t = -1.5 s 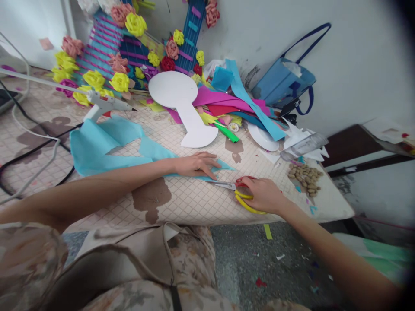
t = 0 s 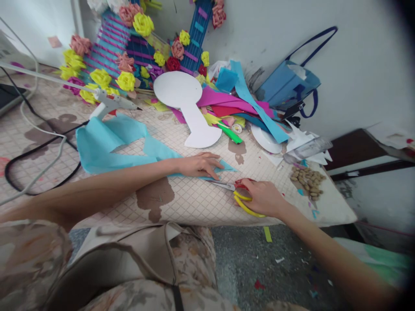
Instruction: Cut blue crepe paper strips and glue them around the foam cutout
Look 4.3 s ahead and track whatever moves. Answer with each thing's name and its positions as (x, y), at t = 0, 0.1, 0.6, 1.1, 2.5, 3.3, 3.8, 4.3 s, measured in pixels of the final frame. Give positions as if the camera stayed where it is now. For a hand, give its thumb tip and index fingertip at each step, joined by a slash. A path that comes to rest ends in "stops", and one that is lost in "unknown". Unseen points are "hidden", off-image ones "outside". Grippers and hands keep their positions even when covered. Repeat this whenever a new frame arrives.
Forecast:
left hand: (212, 177)/(219, 182) (212, 176)/(219, 182) (212, 177)/(219, 182) (212, 176)/(219, 182) (200, 170)/(205, 170) (193, 175)/(193, 177) (187, 169)/(189, 171) (181, 172)/(182, 173)

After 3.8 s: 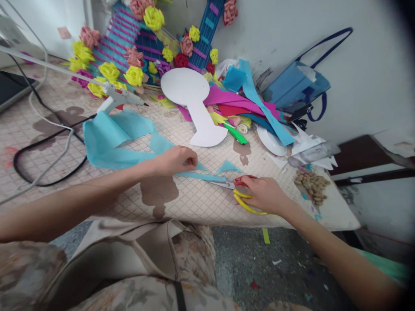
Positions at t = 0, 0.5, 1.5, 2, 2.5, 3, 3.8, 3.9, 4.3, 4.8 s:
scissors with red and yellow handles: (235, 187) (234, 187) (219, 190) (212, 187) (212, 183) (212, 182) (219, 188) (222, 186) (217, 188) (229, 162)
left hand: (192, 167)/(194, 169) (186, 170)/(186, 171) (167, 174)/(167, 172) (166, 171)/(164, 171) (163, 166)/(163, 169) (163, 168)/(164, 172) (163, 174)/(164, 179) (163, 175)/(164, 179) (167, 180)/(165, 179) (167, 178)/(165, 180)
right hand: (237, 195)/(241, 183) (237, 195)/(241, 182) (222, 198)/(226, 186) (216, 196)/(221, 184) (215, 193)/(221, 181) (215, 190)/(220, 179) (224, 198)/(227, 185) (225, 197)/(228, 183) (222, 197)/(224, 185) (229, 172)/(236, 163)

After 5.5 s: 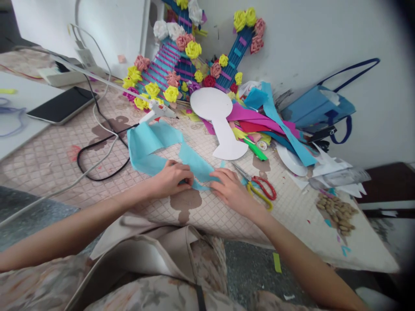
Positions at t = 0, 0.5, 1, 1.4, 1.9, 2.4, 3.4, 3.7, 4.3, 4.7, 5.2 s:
left hand: (190, 185)/(189, 187) (190, 180)/(188, 184) (189, 178)/(187, 181) (189, 179)/(186, 181) (181, 169)/(181, 173) (175, 176)/(173, 180) (193, 196)/(204, 193) (185, 205)/(198, 195) (174, 204)/(183, 189) (185, 208)/(197, 196) (199, 203)/(211, 197)
right hand: (216, 190)/(209, 188) (217, 191)/(218, 193) (217, 190)/(219, 194) (214, 190)/(215, 188) (206, 197)/(199, 187) (207, 196)/(199, 186) (212, 204)/(207, 190) (213, 204)/(207, 189) (215, 203)/(210, 189) (219, 203)/(214, 190) (243, 199)/(237, 187)

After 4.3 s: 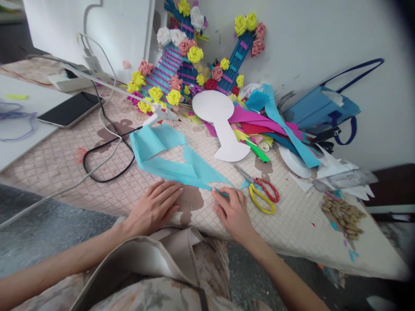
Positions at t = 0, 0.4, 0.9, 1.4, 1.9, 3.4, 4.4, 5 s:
scissors with red and yellow handles: (254, 183) (254, 183) (254, 183) (253, 182) (255, 184) (255, 206) (247, 199) (251, 202)
left hand: (177, 206)/(185, 191) (188, 210)/(199, 198) (201, 205)/(213, 199) (203, 206)/(212, 197) (210, 194)/(214, 196) (215, 185)/(215, 187) stops
right hand: (217, 205)/(213, 191) (221, 205)/(216, 191) (245, 201)/(240, 189) (256, 199)/(253, 191) (261, 196)/(267, 192) (258, 216)/(259, 204) (251, 209)/(252, 195) (255, 211)/(256, 198)

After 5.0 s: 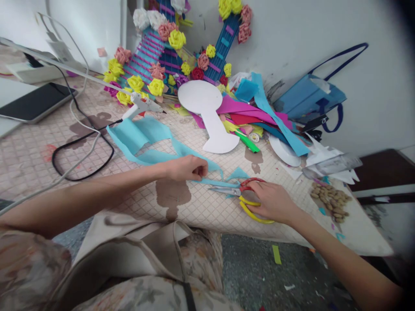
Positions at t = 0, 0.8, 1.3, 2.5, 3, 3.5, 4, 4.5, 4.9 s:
left hand: (199, 179)/(203, 178) (199, 181)/(211, 189) (200, 183)/(213, 188) (207, 180)/(209, 185) (206, 185)/(215, 189) (207, 186)/(219, 186) (207, 185)/(218, 186) (207, 185)/(218, 188) (206, 189)/(217, 189)

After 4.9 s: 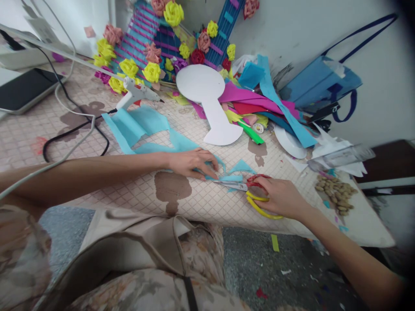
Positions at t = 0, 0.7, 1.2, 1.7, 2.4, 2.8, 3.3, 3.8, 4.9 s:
left hand: (208, 182)/(219, 183) (208, 178)/(220, 181) (208, 179)/(221, 182) (209, 178)/(221, 181) (200, 173)/(205, 179) (200, 174)/(209, 181) (205, 177)/(213, 182) (205, 178)/(217, 182) (206, 180)/(220, 183)

